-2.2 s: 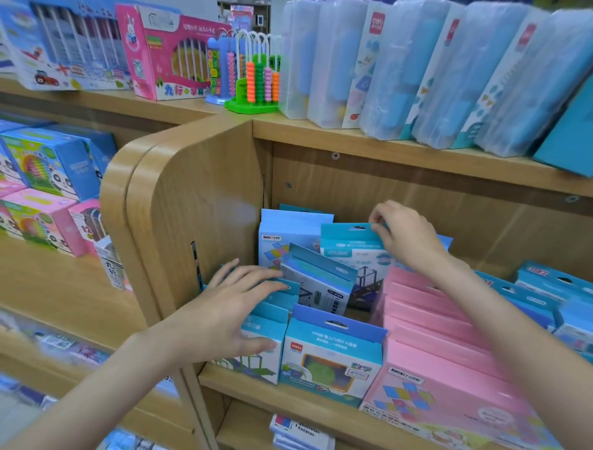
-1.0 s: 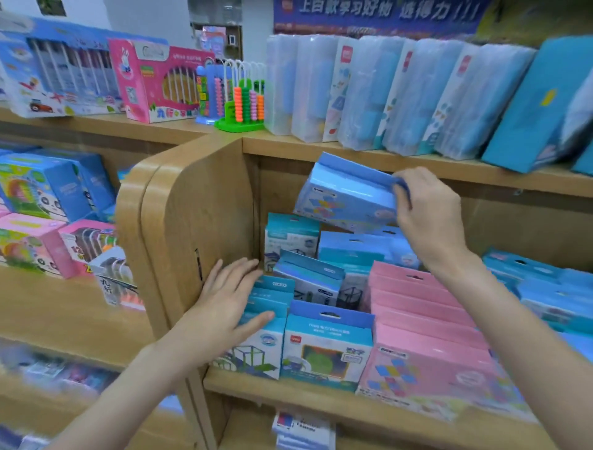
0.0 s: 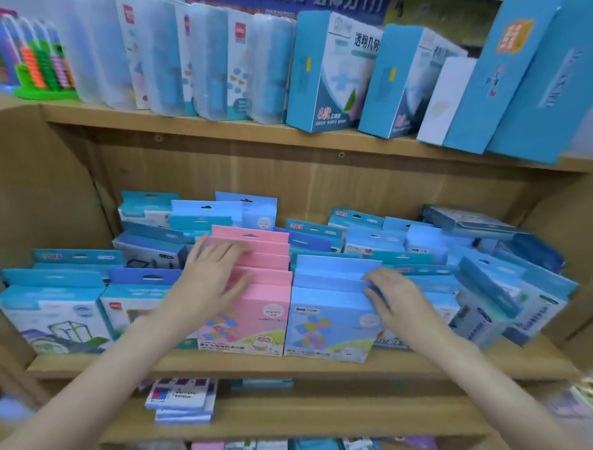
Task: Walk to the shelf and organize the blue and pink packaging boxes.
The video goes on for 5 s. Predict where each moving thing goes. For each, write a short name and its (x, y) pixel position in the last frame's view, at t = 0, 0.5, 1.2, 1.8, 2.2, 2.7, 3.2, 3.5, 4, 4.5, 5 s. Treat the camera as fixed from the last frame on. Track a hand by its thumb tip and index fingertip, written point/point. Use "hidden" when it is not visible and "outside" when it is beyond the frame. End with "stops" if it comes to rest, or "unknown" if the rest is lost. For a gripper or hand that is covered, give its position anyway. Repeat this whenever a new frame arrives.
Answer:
teal and white box with green cube picture: hidden hidden (352, 219) (247, 175) (101, 179) (24, 173) (65, 221) (81, 231) stops
white wireframe-diagram box with dark teal flap: (151, 246) (151, 246) (151, 246) (151, 246) (151, 246) (151, 246) (151, 246) (151, 246) (153, 235) (151, 236) (140, 238)
left hand: (250, 272)/(247, 255) (291, 290)/(284, 263) (312, 292)/(303, 265) (106, 274)/(119, 254) (11, 299)/(36, 270) (58, 279)/(73, 237) (68, 282)/(76, 258) (81, 274)/(80, 254) (76, 278)/(74, 247) (75, 255)/(90, 227) (96, 237)/(115, 216)
right hand: (366, 288)/(363, 283) (358, 257)/(357, 253) (369, 194)/(365, 201) (296, 151)/(290, 154) (200, 155)/(191, 159) (134, 156)/(125, 161) (127, 192)/(128, 206) (120, 215)/(117, 217) (178, 213)/(185, 216) (174, 218)/(186, 221) (212, 220)/(212, 216)

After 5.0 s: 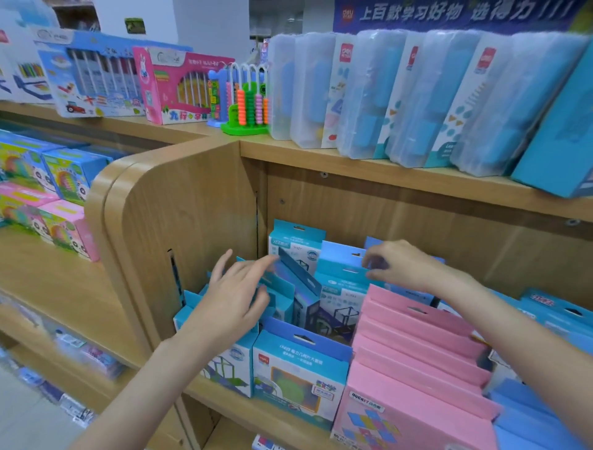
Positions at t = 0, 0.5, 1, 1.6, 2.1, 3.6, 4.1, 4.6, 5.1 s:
teal and white box with dark cube picture: (341, 297) (341, 297) (345, 268) (332, 259) (324, 284) (281, 245) stops
white wireframe-diagram box with dark teal flap: (298, 286) (298, 286) (298, 286) (303, 289) (268, 268) (266, 259) stops
light blue pinwheel-pattern box: (343, 254) (343, 254) (343, 254) (343, 254) (343, 254) (521, 242) outside (560, 382) (545, 374)
purple-flap box with green circle picture: (495, 329) (495, 329) (495, 329) (495, 329) (495, 329) (495, 329) (495, 329) (495, 329) (484, 320)
left hand: (263, 281)/(278, 255) (247, 258)/(262, 252) (238, 289)/(253, 266) (288, 256)/(303, 255) (229, 254)/(245, 252) (360, 274)/(357, 275) (476, 381)/(460, 315) (552, 431)/(500, 328) (551, 431)/(511, 336)
right hand: (365, 273)/(363, 266) (365, 263)/(367, 266) (372, 230)/(375, 228) (359, 225)/(362, 225) (345, 241)/(339, 243) outside outside (578, 365)/(574, 375) (503, 320)/(509, 318)

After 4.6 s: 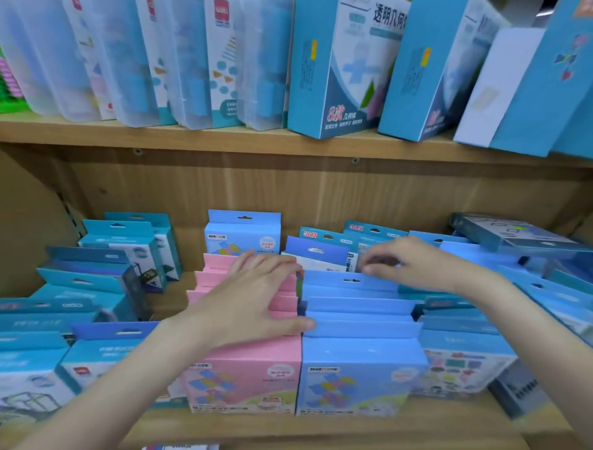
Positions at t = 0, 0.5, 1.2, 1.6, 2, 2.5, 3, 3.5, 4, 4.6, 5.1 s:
purple-flap box with green circle picture: (318, 255) (314, 257) (330, 206) (264, 193) (139, 225) (132, 234) (144, 257) (154, 296) (152, 294) stops
teal box with blue and yellow shapes: (326, 238) (326, 238) (326, 238) (326, 238) (326, 238) (326, 238) (326, 238) (326, 238) (326, 238) (329, 218) (376, 210)
left hand: (316, 326)/(308, 259) (325, 326)/(317, 263) (245, 274)/(250, 254) (85, 336)/(117, 310) (93, 344)/(105, 320) (98, 353)/(101, 310) (78, 333)/(76, 291) (60, 326)/(75, 280) (204, 265)/(207, 250) (242, 273)/(243, 257) (287, 276)/(290, 262)
right hand: (360, 270)/(361, 278) (329, 252)/(332, 249) (363, 178)/(365, 170) (309, 165)/(315, 154) (175, 164)/(173, 160) (166, 174)/(168, 177) (171, 203)/(171, 203) (180, 272)/(173, 280) (341, 231)/(335, 226) (353, 192)/(350, 196) (428, 194)/(417, 195)

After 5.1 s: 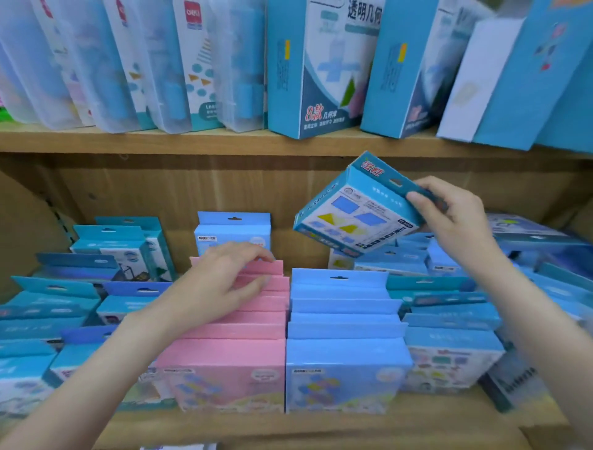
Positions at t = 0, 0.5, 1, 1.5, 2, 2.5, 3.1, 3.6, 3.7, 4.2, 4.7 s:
teal box with blue and yellow shapes: (359, 209) (562, 307) (441, 384) (437, 381) stops
white wireframe-diagram box with dark teal flap: (514, 376) (514, 376) (514, 376) (520, 372) (549, 338) (588, 305) (259, 208) outside outside (526, 372) (526, 372)
left hand: (271, 277)/(275, 263) (356, 317)/(355, 301) (421, 354)/(409, 317) (459, 379)/(440, 336) (492, 392)/(479, 344) (373, 319)/(372, 307) (162, 352)/(167, 314) (424, 348)/(416, 295) (498, 384)/(476, 303) (539, 397)/(508, 319) (536, 355)/(507, 316)
right hand: (411, 191)/(400, 192) outside (493, 360)/(481, 356) (541, 343)/(529, 325) outside outside (293, 165)/(286, 169) outside outside (562, 284)/(554, 265) outside

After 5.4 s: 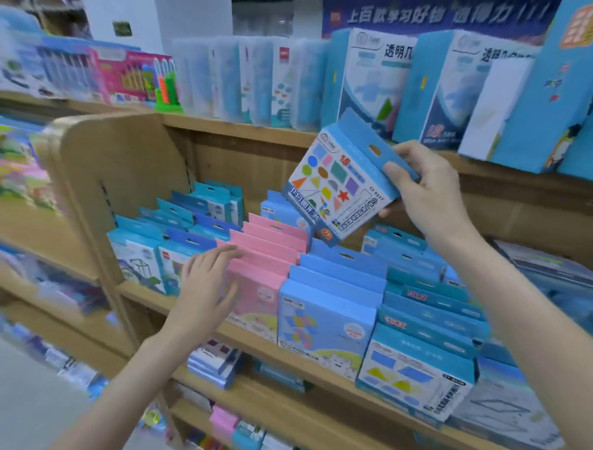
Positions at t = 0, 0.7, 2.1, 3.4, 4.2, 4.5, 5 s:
light blue pinwheel-pattern box: (281, 212) (281, 212) (300, 206) (363, 245) stops
blue box with colourful shapes: (341, 181) (219, 165) (269, 218) stops
blue box with colourful shapes: hidden hidden hidden (409, 263) (531, 214) outside outside
left hand: (236, 276)/(242, 256) (154, 220)/(167, 211) (224, 234)/(242, 216) (356, 256)/(366, 233) (392, 262)/(389, 260) (448, 300)/(443, 295) (507, 322)/(505, 321)
right hand: (385, 161)/(381, 163) (248, 148)/(242, 149) (320, 192)/(321, 194) (419, 259)/(430, 262) outside/(592, 223) outside outside

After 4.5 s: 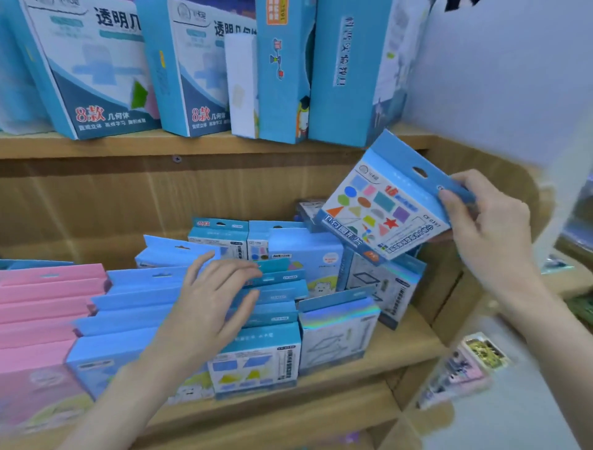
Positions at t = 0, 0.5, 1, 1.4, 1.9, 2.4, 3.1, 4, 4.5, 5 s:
white wireframe-diagram box with dark teal flap: (338, 329) (338, 329) (338, 329) (338, 329) (338, 329) (338, 329) (338, 329) (338, 329) (330, 308) (335, 285)
blue box with colourful shapes: (389, 204) (479, 309) (478, 295) (461, 298) stops
white wireframe-diagram box with dark teal flap: (385, 283) (385, 283) (385, 283) (385, 283) (368, 264) (327, 279) (338, 277) (338, 277) (335, 277) (333, 270)
white wireframe-diagram box with dark teal flap: hidden (397, 241) (397, 241) (397, 241) (397, 241) (397, 241) (392, 251) (452, 217) (357, 342) (339, 333)
left hand: (257, 285)/(260, 277) (307, 281)/(311, 277) (345, 315)/(335, 290) (333, 327)/(315, 301) (323, 338)/(290, 264) (280, 352)/(261, 280) (344, 305)/(324, 278) (327, 310)/(313, 296) (310, 296)/(308, 294) (324, 288)/(317, 282)
right hand: (442, 189)/(436, 192) (455, 284)/(456, 290) (423, 275)/(421, 257) (410, 247)/(402, 246) (379, 232)/(371, 232) (337, 258)/(331, 256) (397, 239)/(409, 234) (489, 181)/(486, 173) (376, 313)/(373, 313) (361, 293)/(356, 279)

